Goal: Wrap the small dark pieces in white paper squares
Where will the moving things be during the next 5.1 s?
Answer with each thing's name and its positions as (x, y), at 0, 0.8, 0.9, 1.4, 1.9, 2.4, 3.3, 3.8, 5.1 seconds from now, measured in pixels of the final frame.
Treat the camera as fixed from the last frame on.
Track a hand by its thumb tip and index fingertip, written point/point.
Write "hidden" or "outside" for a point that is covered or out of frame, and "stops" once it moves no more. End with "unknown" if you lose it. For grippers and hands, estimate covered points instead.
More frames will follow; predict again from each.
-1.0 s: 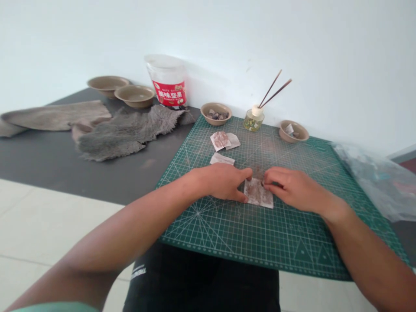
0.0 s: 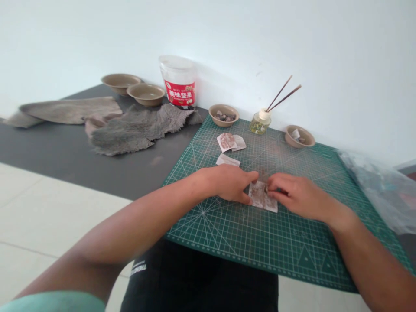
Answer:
small dark flat piece: (267, 190) (255, 191) (264, 185) (257, 195) (266, 198) (262, 183) (259, 194) (268, 192) (254, 198)

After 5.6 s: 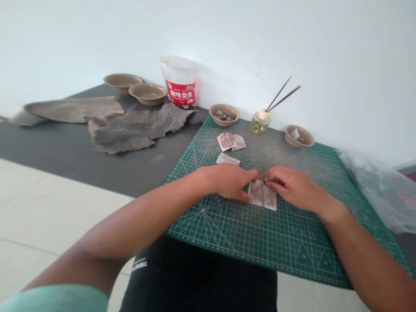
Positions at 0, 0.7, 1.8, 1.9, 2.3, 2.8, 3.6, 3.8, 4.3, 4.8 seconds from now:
small dark flat piece: (266, 181) (265, 202) (262, 184) (268, 196) (254, 200) (265, 199) (293, 174) (295, 173) (293, 178) (291, 178)
brown-stained white paper square: (263, 195) (262, 199) (261, 195) (262, 197) (256, 196) (261, 197) (265, 195) (275, 201) stops
left hand: (250, 203)/(250, 184) (250, 205)/(251, 185) (250, 203)/(250, 185) (250, 204)/(250, 185) (250, 204)/(250, 186) (250, 204)/(251, 185) (258, 194)/(264, 180) (283, 184)/(283, 175) (288, 187)/(291, 171) (293, 188)/(296, 174)
right hand: (265, 191)/(264, 192) (266, 201)/(267, 204) (267, 192)/(267, 195) (266, 199)/(267, 203) (264, 200)/(263, 204) (264, 200)/(265, 203) (297, 173)/(291, 168) (302, 174)/(297, 168) (300, 179)/(295, 170) (298, 178)/(290, 171)

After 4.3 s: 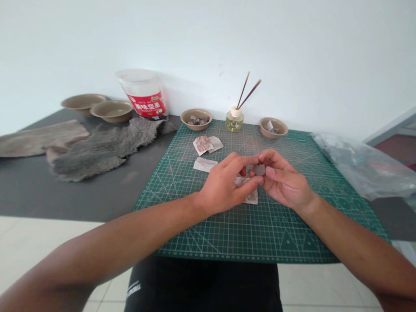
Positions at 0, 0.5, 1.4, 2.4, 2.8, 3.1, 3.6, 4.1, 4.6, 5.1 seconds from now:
small dark flat piece: (259, 170) (257, 170) (254, 169) (259, 168) (261, 169) (258, 164) (260, 168) (257, 169) (254, 165) (241, 185)
brown-stained white paper square: (250, 194) (250, 194) (250, 194) (250, 194) (250, 194) (250, 194) (250, 194) (250, 194) (250, 194) (238, 192)
left hand: (257, 179)/(257, 163) (260, 180)/(261, 165) (259, 170)/(253, 175) (255, 175)/(258, 162) (256, 176)/(263, 166) (257, 176)/(261, 175) (257, 177)/(257, 173) (254, 175)/(259, 160) (244, 172)/(251, 163) (233, 204)/(235, 185)
right hand: (265, 169)/(261, 161) (264, 169)/(256, 163) (258, 170)/(252, 168) (264, 168)/(258, 160) (265, 166)/(260, 164) (265, 165)/(261, 164) (265, 165)/(258, 165) (263, 171)/(261, 167) (258, 169)/(256, 163) (242, 189)/(243, 186)

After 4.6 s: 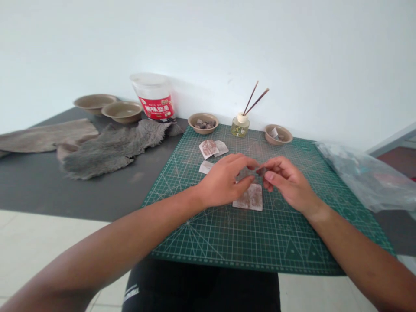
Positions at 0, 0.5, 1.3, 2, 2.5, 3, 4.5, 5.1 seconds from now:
small dark flat piece: (261, 172) (246, 190) (246, 188) (246, 186) (249, 191) (245, 198) (247, 197) (243, 185)
left hand: (251, 178)/(258, 169) (238, 209)/(240, 190) (237, 201)/(235, 188) stops
right hand: (264, 175)/(262, 170) (247, 195)/(248, 192) (249, 191)/(244, 194) (247, 193)/(249, 197) (249, 192)/(253, 196) (248, 195)/(252, 199) (249, 195)/(253, 198) (249, 190)/(251, 195)

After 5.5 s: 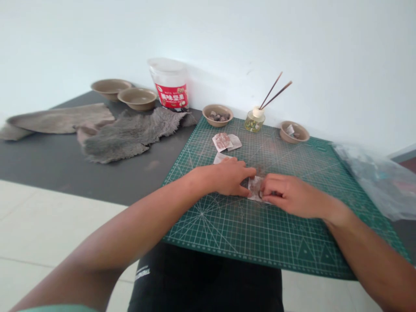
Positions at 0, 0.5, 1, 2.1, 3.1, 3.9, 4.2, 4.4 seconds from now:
small dark flat piece: (261, 194) (260, 191) (263, 190) (264, 191) (260, 178) (256, 178) (259, 176) (254, 190)
right hand: (263, 192)/(264, 195) (262, 191)/(265, 193) (262, 190)/(266, 194) (264, 192)/(269, 196) (265, 186)/(266, 190) (265, 184)/(265, 188) (265, 182)/(265, 185) (262, 191)/(264, 195)

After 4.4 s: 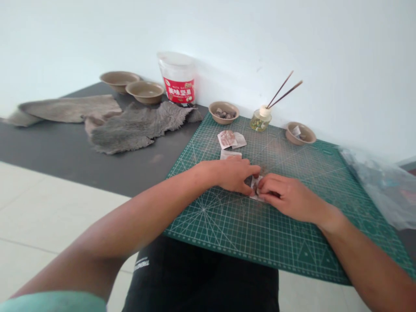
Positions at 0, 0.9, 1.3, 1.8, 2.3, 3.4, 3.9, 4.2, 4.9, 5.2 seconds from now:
small dark flat piece: (258, 191) (256, 189) (270, 178) (257, 185) (263, 195) (260, 196) (270, 186) (267, 193) (262, 187) (262, 190)
right hand: (266, 192)/(268, 196) (266, 190)/(265, 193) (270, 187)/(272, 189) (268, 190)/(269, 192) (267, 194)/(268, 197) (265, 194)/(267, 197) (267, 189)/(270, 193) (268, 191)/(270, 194) (267, 190)/(263, 191) (265, 193)/(263, 196)

